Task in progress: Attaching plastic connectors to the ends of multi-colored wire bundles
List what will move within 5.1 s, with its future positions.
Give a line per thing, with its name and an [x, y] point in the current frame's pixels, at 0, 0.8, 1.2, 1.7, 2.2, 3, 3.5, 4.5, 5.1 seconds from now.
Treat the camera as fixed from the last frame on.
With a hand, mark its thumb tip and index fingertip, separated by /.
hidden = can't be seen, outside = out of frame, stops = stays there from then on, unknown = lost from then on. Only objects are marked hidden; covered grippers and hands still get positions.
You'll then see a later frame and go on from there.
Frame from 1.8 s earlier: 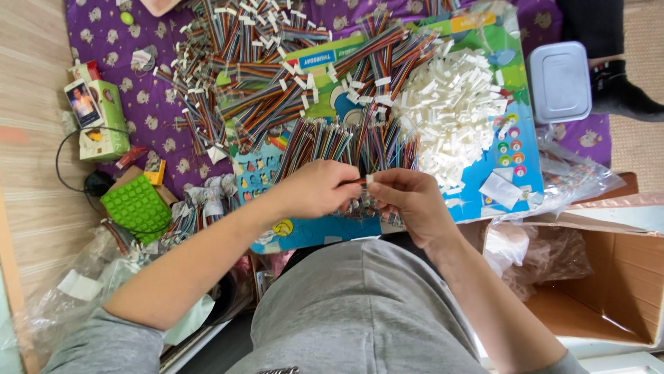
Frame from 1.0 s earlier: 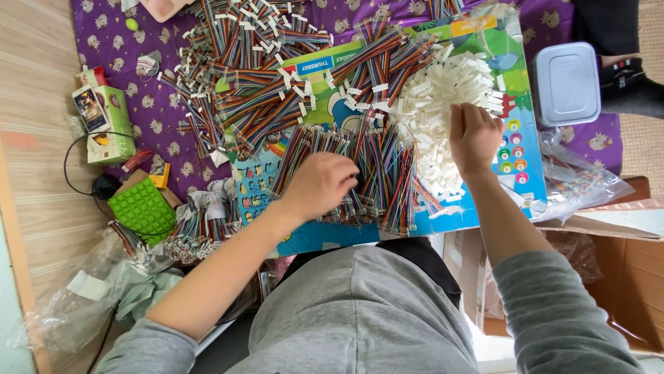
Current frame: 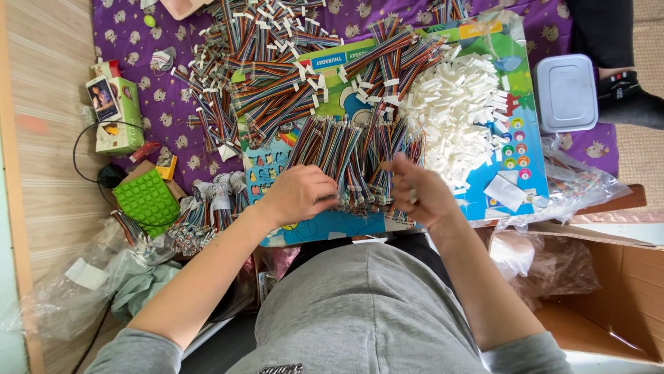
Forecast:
handful of white plastic connectors: [411, 195] hidden hidden hidden hidden [418, 199] [407, 194] [410, 212] [412, 206]
multi-colored wire bundle: hidden [353, 150] [358, 159] [351, 189] [361, 208] [346, 200] [338, 218] [328, 209] [319, 205]
left hand: [338, 200]/[333, 197] [367, 184]/[374, 180] [371, 169]/[380, 170] [367, 150]/[377, 152] [387, 191]/[388, 193] [382, 174]/[387, 177] [381, 210]/[386, 210] [375, 210]/[376, 211] [374, 206]/[374, 209]
right hand: [400, 159]/[383, 167] [362, 204]/[361, 206] [367, 217]/[367, 224] [397, 184]/[387, 194] [383, 161]/[378, 172] [416, 140]/[383, 152] [401, 170]/[385, 164] [393, 196]/[388, 188] [399, 203]/[392, 187]

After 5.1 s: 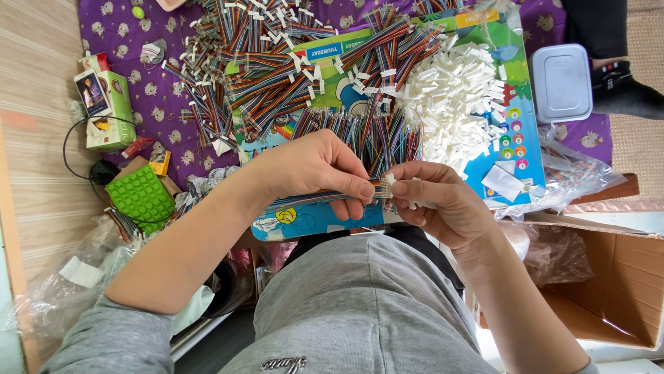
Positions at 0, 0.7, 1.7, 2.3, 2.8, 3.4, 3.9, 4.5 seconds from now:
handful of white plastic connectors: [411, 197] [418, 194] [413, 183] [410, 178] [398, 167] [405, 182] [388, 198] hidden
multi-colored wire bundle: [316, 197] [314, 199] [319, 184] [313, 178] [312, 164] [273, 110] stops
multi-colored wire bundle: hidden hidden hidden hidden hidden hidden [367, 138] [367, 122]
left hand: [373, 197]/[373, 200] [367, 197]/[373, 201] [368, 179]/[364, 202] [355, 174]/[361, 196] [351, 164]/[357, 176] [316, 178]/[309, 184] [317, 186]/[307, 188] [371, 169]/[380, 164]
right hand: [397, 194]/[390, 178] [388, 191]/[384, 179] [371, 179]/[376, 171] [372, 178]/[374, 170] [364, 164]/[366, 158] [391, 155]/[380, 159] [369, 172]/[360, 176] [365, 183]/[362, 187]

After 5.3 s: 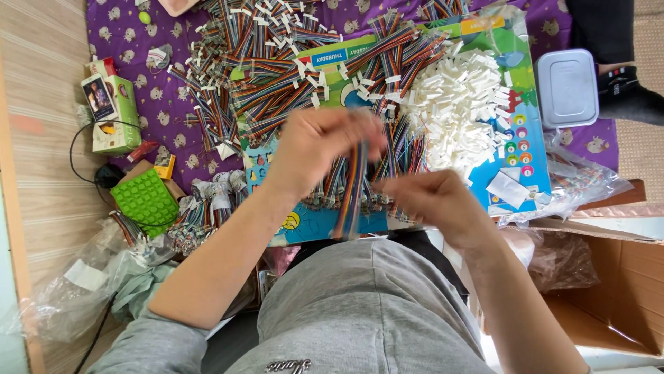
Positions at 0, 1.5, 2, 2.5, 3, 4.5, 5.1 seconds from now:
handful of white plastic connectors: hidden [416, 190] [412, 206] [422, 215] [423, 217] [416, 194] [413, 193]
multi-colored wire bundle: [353, 182] [339, 208] [331, 206] [318, 209] [320, 208] [325, 196] [322, 198]
left hand: [373, 120]/[383, 130] [387, 201]/[385, 208] [385, 196]/[384, 202] [380, 211]/[375, 216] [376, 208]/[376, 213] [375, 193]/[369, 211] [371, 196]/[366, 217]
right hand: [385, 183]/[377, 184] [406, 163]/[392, 164] [389, 195]/[387, 187] [402, 205]/[394, 189] [399, 205]/[393, 189] [384, 190]/[383, 184] [381, 198]/[382, 191]

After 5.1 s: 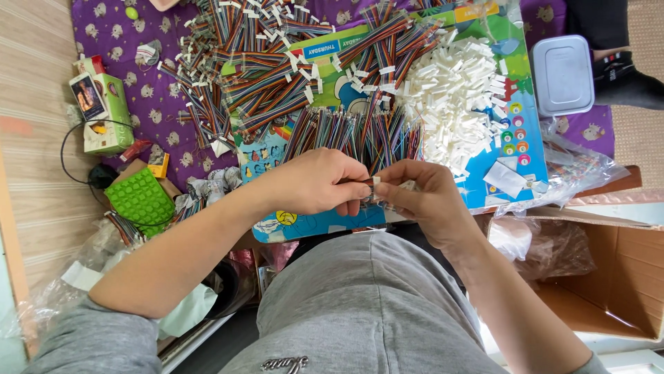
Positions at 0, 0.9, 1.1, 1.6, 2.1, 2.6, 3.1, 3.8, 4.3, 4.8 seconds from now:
handful of white plastic connectors: [409, 186] hidden hidden [405, 211] hidden hidden hidden [420, 181] [412, 198] [423, 203]
multi-colored wire bundle: [316, 193] [269, 123] stops
multi-colored wire bundle: hidden [369, 156] [371, 155] [381, 148] [365, 149] [360, 163] [356, 206] [338, 197] [333, 210] [322, 206]
left hand: [366, 190]/[362, 212] [341, 157]/[346, 145] [361, 173]/[355, 171] [371, 181]/[383, 170] [380, 154]/[387, 157] [360, 106]/[374, 113] [393, 174]/[394, 179] [384, 169]/[387, 178] [386, 192]/[384, 199] [379, 210]/[375, 213]
right hand: [377, 192]/[377, 185] [375, 190]/[380, 197] [381, 178]/[376, 193] [381, 192]/[376, 186] [376, 203]/[374, 207] [377, 215]/[371, 213] [397, 147]/[389, 153] [412, 174]/[400, 158] [401, 182]/[377, 165] [398, 192]/[391, 180]

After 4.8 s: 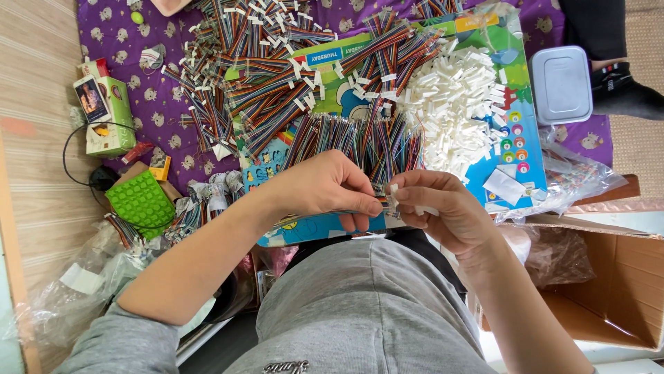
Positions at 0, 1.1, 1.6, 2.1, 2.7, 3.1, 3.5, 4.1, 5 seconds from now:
handful of white plastic connectors: [423, 209] [420, 216] [417, 217] [420, 218] [420, 218] [424, 204] [421, 198] [416, 194] [411, 189]
multi-colored wire bundle: [324, 211] [325, 204] [324, 204] [327, 204] [328, 204] [329, 204] [327, 206] [328, 198] [334, 185]
left hand: [380, 215]/[376, 218] [376, 207]/[375, 217] [375, 206]/[377, 217] [378, 207]/[379, 217] [376, 208]/[377, 218] [375, 206]/[381, 216] [373, 207]/[380, 215] [366, 193]/[369, 211] [370, 186]/[360, 202]
right hand: [399, 198]/[393, 186] [396, 203]/[391, 188] [398, 208]/[390, 190] [400, 208]/[391, 189] [399, 210]/[392, 192] [395, 207]/[390, 191] [393, 211]/[390, 197] [385, 199]/[385, 189] [381, 188]/[381, 181]

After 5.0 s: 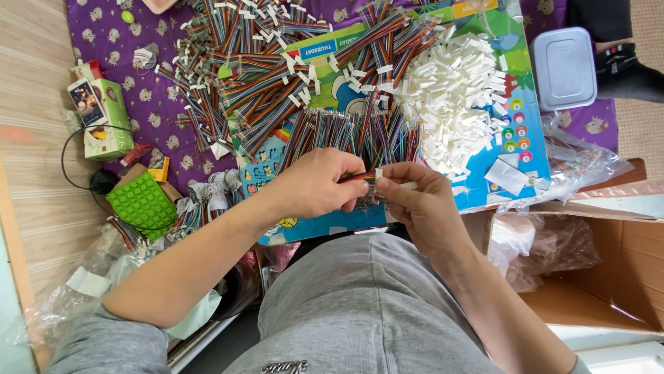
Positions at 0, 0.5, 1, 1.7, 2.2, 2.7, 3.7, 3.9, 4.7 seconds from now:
handful of white plastic connectors: [409, 186] [438, 190] [373, 201] hidden hidden hidden hidden [414, 185] [407, 192]
multi-colored wire bundle: [327, 189] [258, 105] stops
multi-colored wire bundle: hidden hidden [360, 147] [358, 151] [347, 163] [351, 204] [346, 215] [336, 200] [330, 212]
left hand: [366, 184]/[356, 202] [330, 159]/[327, 144] [353, 188]/[353, 182] [367, 156]/[375, 158] [341, 102]/[353, 102] [392, 174]/[390, 183] [385, 182]/[385, 192] [378, 170]/[380, 175] [372, 191]/[375, 194]
right hand: [378, 185]/[378, 179] [431, 154]/[415, 161] [361, 163]/[344, 189] [366, 210]/[371, 221] [364, 223]/[368, 235] [380, 145]/[373, 149] [371, 150]/[369, 155] [405, 139]/[380, 146] [396, 180]/[388, 162]

